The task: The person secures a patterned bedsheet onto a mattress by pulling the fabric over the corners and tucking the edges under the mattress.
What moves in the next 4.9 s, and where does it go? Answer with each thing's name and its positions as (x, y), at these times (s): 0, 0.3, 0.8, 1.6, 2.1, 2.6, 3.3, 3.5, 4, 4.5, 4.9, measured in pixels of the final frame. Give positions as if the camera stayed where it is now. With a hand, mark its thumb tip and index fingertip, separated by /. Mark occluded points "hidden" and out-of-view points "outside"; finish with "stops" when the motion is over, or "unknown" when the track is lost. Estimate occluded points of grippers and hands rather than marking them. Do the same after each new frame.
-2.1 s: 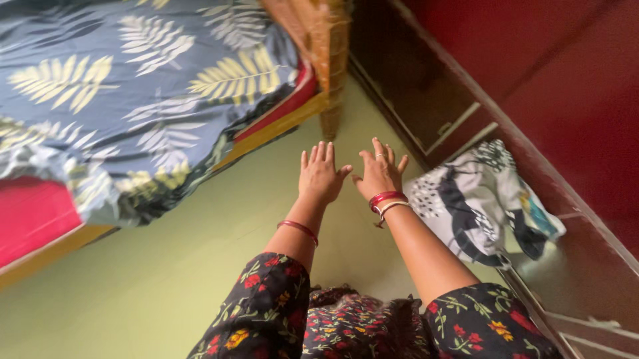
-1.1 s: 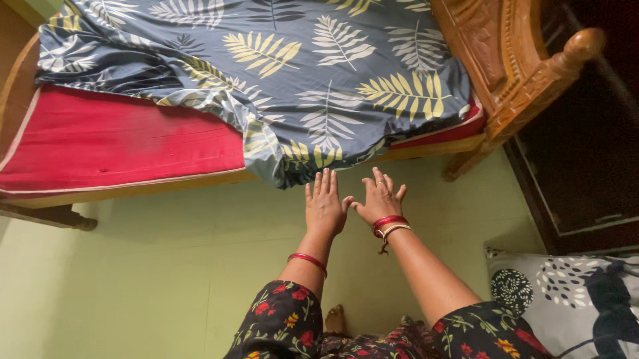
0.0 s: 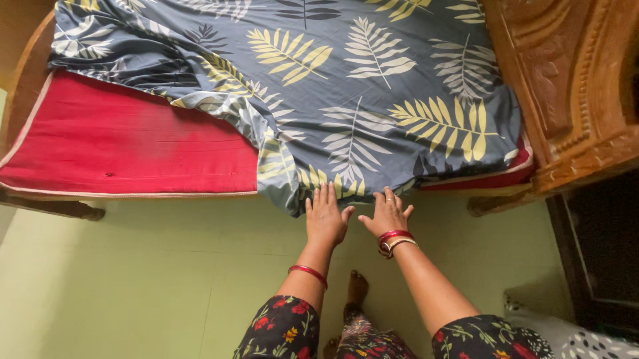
blue leaf-patterned bedsheet: (310, 85) (310, 85) (310, 85) (310, 85) (310, 85) (342, 116) (337, 113) (332, 107) (316, 79) (301, 84) (292, 23)
left hand: (352, 207)/(329, 182) (355, 205)/(332, 183) (350, 203)/(331, 179) (349, 217)/(334, 196) (365, 216)/(350, 199) (369, 216)/(353, 204) (366, 211)/(371, 238) (329, 182)/(330, 192) (269, 145)/(275, 144) (285, 197)/(286, 207) outside
right hand: (361, 219)/(378, 194) (364, 213)/(377, 190) (373, 210)/(387, 190) (390, 214)/(409, 209) (391, 224)/(409, 217) (402, 214)/(407, 213) (405, 189)/(403, 194) (407, 180)/(404, 183) (426, 161)/(421, 166) (425, 178)/(424, 192) (467, 35)/(454, 37)

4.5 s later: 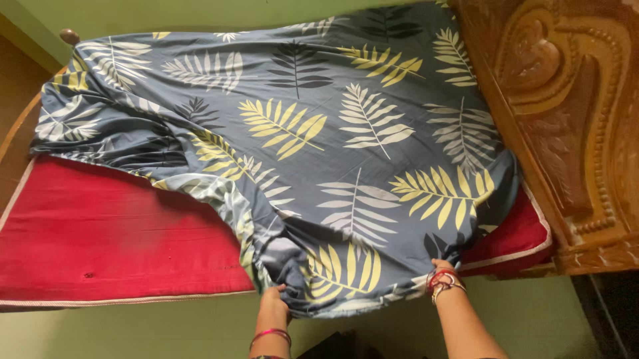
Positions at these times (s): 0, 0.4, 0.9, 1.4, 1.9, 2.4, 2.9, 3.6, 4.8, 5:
blue leaf-patterned bedsheet: (295, 150) (281, 94) (295, 126) (293, 127) (271, 103) (281, 133) (268, 102) (269, 132) (258, 132) (261, 139)
left hand: (284, 272)/(286, 281) (170, 89)/(190, 87) (262, 251)/(263, 251) (251, 236)/(248, 237) (206, 187)/(202, 185) (238, 259)/(239, 256) (181, 178)/(185, 170) (252, 243)/(265, 243) (234, 235)/(243, 231) (249, 271)/(252, 269)
right hand: (432, 243)/(433, 257) (466, 113)/(452, 111) (425, 220)/(424, 231) (422, 206)/(422, 215) (429, 148)/(422, 151) (428, 223)/(428, 227) (455, 151)/(445, 151) (405, 221)/(402, 227) (345, 213)/(341, 216) (354, 238)/(352, 243)

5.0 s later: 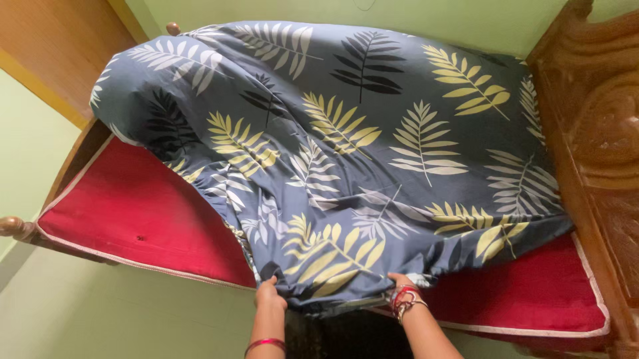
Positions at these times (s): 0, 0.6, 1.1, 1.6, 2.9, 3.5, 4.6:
blue leaf-patterned bedsheet: (334, 155) (333, 151) (329, 144) (330, 158) (326, 137) (327, 167) (325, 164)
left hand: (274, 272)/(276, 272) (279, 242)/(286, 241) (258, 218)/(266, 214) (261, 256)/(265, 257) (243, 217)/(254, 210) (251, 289)/(251, 295) (245, 285)/(246, 288)
right hand: (383, 268)/(379, 273) (385, 250)/(379, 252) (406, 246)/(403, 247) (393, 276)/(386, 280) (416, 231)/(418, 226) (396, 298)/(396, 313) (398, 294)/(397, 308)

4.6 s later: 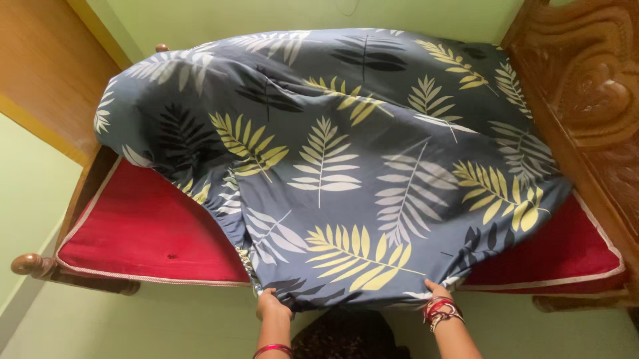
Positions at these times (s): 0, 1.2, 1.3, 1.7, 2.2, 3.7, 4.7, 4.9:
blue leaf-patterned bedsheet: (334, 160) (329, 160) (328, 150) (325, 141) (332, 157) (320, 146) (309, 144) (316, 147)
left hand: (273, 289)/(274, 292) (279, 272)/(279, 271) (273, 251)/(273, 251) (233, 210)/(246, 203) (256, 261)/(259, 253) (171, 246)/(190, 242) (217, 240)/(227, 240) (213, 250)/(220, 243)
right hand: (424, 274)/(424, 287) (411, 265)/(415, 275) (418, 239)/(419, 247) (445, 215)/(423, 213) (352, 259)/(349, 267) (346, 209)/(341, 214) (298, 217)/(292, 214) (307, 227)/(299, 227)

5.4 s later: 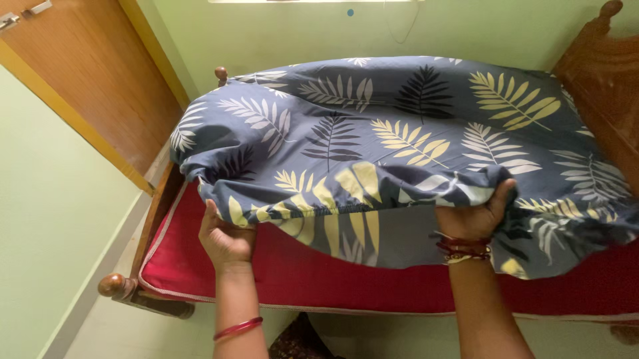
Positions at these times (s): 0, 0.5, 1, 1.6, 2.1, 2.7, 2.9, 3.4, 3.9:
blue leaf-patterned bedsheet: (389, 155) (400, 188) (392, 183) (385, 180) (380, 192) (379, 179) (377, 194) (368, 159) (367, 181)
left hand: (208, 201)/(217, 187) (246, 308)/(260, 305) (254, 256)/(262, 255) (246, 256)/(254, 256) (260, 276)/(264, 273) (239, 265)/(246, 269) (243, 280)/(247, 285) (246, 190)/(253, 188) (250, 263)/(253, 264)
right hand: (505, 183)/(481, 179) (432, 291)/(423, 293) (414, 246)/(409, 252) (435, 277)/(429, 277) (423, 295)/(418, 304) (442, 281)/(436, 292) (430, 318)/(420, 336) (488, 243)/(475, 236) (441, 294)/(434, 303)

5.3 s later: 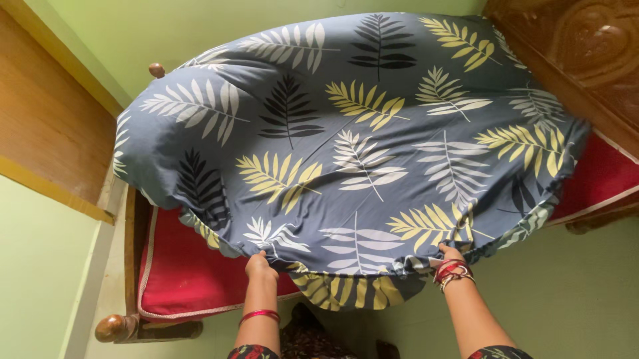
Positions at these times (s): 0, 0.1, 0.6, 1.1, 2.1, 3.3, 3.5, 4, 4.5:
blue leaf-patterned bedsheet: (344, 155) (345, 151) (348, 129) (343, 157) (341, 153) (343, 165) (348, 182) (351, 183) (353, 186)
left hand: (263, 250)/(266, 247) (260, 245)/(263, 243) (229, 196)/(235, 190) (255, 254)/(258, 253) (238, 259)/(242, 256) (234, 266)/(240, 263) (238, 291)/(244, 290) (243, 314)/(247, 310) (242, 306)/(243, 302)
right hand: (439, 238)/(431, 243) (438, 231)/(431, 235) (474, 176)/(466, 168) (443, 246)/(437, 251) (443, 238)/(437, 238) (450, 259)/(442, 258) (446, 282)/(438, 282) (446, 290)/(438, 289) (449, 281)/(441, 284)

